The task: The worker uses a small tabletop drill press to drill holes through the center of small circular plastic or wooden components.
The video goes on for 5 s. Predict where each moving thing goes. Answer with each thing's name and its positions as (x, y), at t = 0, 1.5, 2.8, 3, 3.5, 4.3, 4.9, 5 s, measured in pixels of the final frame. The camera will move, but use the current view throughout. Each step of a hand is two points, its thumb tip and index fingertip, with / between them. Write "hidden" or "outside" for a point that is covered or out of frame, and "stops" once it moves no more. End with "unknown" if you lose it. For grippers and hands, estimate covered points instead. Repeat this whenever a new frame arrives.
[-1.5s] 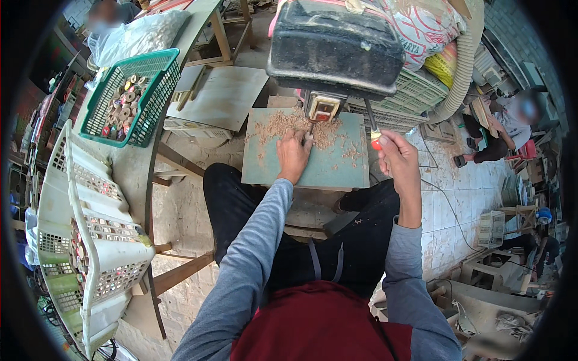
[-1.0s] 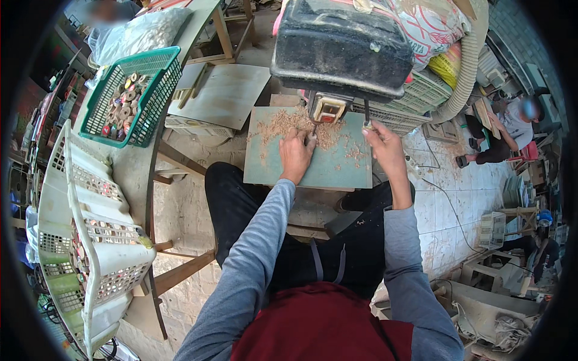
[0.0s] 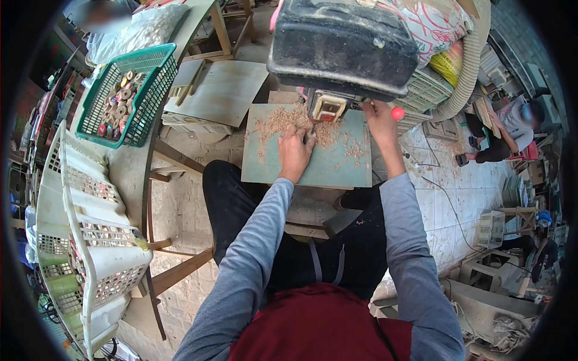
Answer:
drill press feed handle with red knobs: (379, 106) (381, 132) stops
small wooden disc: (309, 134) (290, 130) hidden hidden hidden hidden hidden hidden
wooden disc with blue number face: hidden hidden hidden hidden hidden (349, 179) (316, 160) (316, 160)
handful of small wooden discs: hidden (384, 181) (389, 182) (368, 188) (360, 188) (361, 191) (373, 186) (374, 186)
left hand: (314, 141)/(307, 132) (295, 129)/(288, 131) (325, 164)/(329, 162) (358, 189)/(356, 172) (358, 193)/(354, 179) (344, 186)/(345, 180) (315, 169)/(310, 162) (315, 169)/(312, 159)
right hand: (365, 105)/(368, 97) (389, 151)/(374, 156) (388, 168)/(384, 162) (367, 175)/(360, 170) (356, 173)/(352, 168) (353, 175)/(350, 171) (367, 169)/(366, 164) (368, 168)/(367, 163)

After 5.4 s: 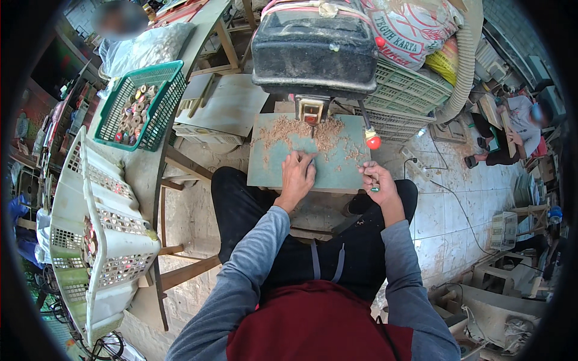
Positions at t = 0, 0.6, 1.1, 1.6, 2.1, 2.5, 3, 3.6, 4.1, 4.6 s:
drill press feed handle with red knobs: (369, 131) (369, 131) (369, 131) (371, 130) (362, 113) (361, 108) (371, 105) (377, 117) (363, 112) (370, 131)
wooden disc with blue number face: (312, 158) (312, 161) (311, 148) (311, 140) (313, 141) (311, 141) (312, 141) (312, 141) (311, 139) (291, 144)
handful of small wooden discs: (375, 187) (376, 187) (390, 185) hidden hidden hidden hidden hidden hidden (356, 186)
left hand: (313, 167)/(313, 154) (313, 168)/(309, 159) (312, 154)/(308, 145) (314, 146)/(309, 138) (316, 144)/(310, 137) (315, 143)/(310, 139) (316, 143)/(310, 139) (316, 145)/(308, 141) (315, 145)/(308, 141) (296, 148)/(290, 137)
right hand: (369, 170)/(368, 165) (370, 170)/(368, 165) (395, 161)/(391, 160) (388, 136)/(376, 135) (359, 126)/(368, 119) (358, 120)/(366, 111) (359, 112)/(364, 103) (367, 91)/(373, 89) (360, 125)/(365, 123) (352, 171)/(348, 162)

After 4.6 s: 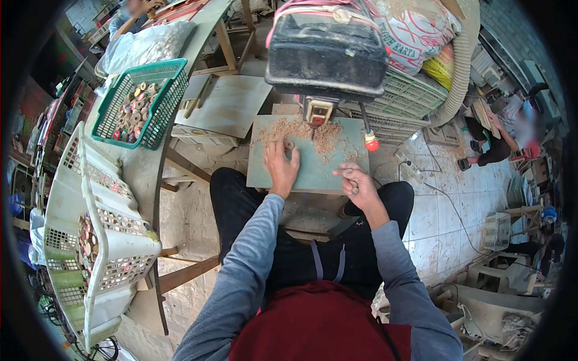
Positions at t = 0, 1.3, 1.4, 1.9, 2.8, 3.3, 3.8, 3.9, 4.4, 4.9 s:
drill press feed handle with red knobs: (368, 134) (368, 134) (368, 134) (368, 134) (366, 128) (360, 113) (369, 109) (369, 110) (375, 118) (361, 124)
small wooden disc: hidden (303, 160) (307, 160) (308, 156) (310, 143) stops
left hand: (295, 150)/(289, 139) (299, 159)/(296, 155) (302, 164)/(301, 156) (309, 162)/(306, 153) (313, 148)/(306, 140) (313, 147)/(306, 142) stops
right hand: (350, 173)/(346, 164) (346, 172)/(340, 156) (346, 173)/(339, 157) (344, 171)/(338, 159) (368, 137)/(370, 136) (354, 123)/(362, 116) (355, 114)/(362, 106) (355, 111)/(360, 105) (363, 94)/(368, 91) (362, 135)/(360, 132)

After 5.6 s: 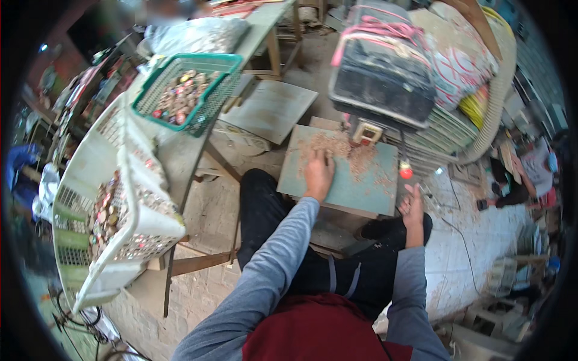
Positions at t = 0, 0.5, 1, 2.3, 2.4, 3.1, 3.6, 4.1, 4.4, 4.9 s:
small wooden disc: hidden hidden hidden (339, 175) (339, 176) (339, 176) (337, 179) (345, 166) (346, 161) (346, 161)
handful of small wooden discs: hidden hidden (414, 202) (393, 208) (395, 208) (398, 205) (399, 205) (400, 206) (405, 203) hidden
left hand: (332, 156)/(326, 154) (233, 62)/(253, 59) (343, 172)/(348, 174) (341, 183)/(343, 171) (342, 185)/(344, 171) (340, 176)/(339, 173) (334, 181)/(335, 173) (346, 170)/(343, 163) (347, 164)/(343, 157) (348, 165)/(343, 157)
right hand: (419, 184)/(405, 186) (411, 183)/(402, 187) (418, 191)/(413, 185) (393, 187)/(383, 181) (394, 187)/(383, 181) (399, 185)/(390, 181) (399, 185)/(391, 182) (400, 185)/(392, 182) (411, 180)/(398, 177) (399, 170)/(399, 167)

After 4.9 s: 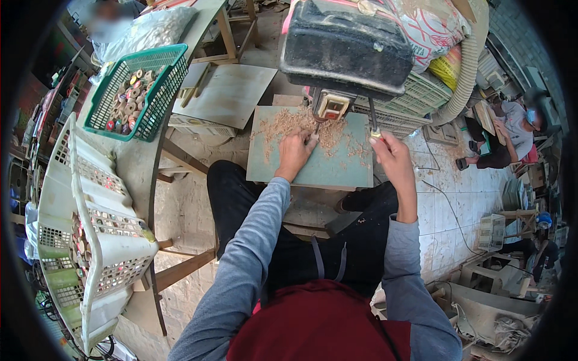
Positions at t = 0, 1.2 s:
drill press feed handle with red knobs: (374, 128) (385, 112)
right hand: (372, 140)/(372, 137) (364, 98)/(367, 98)

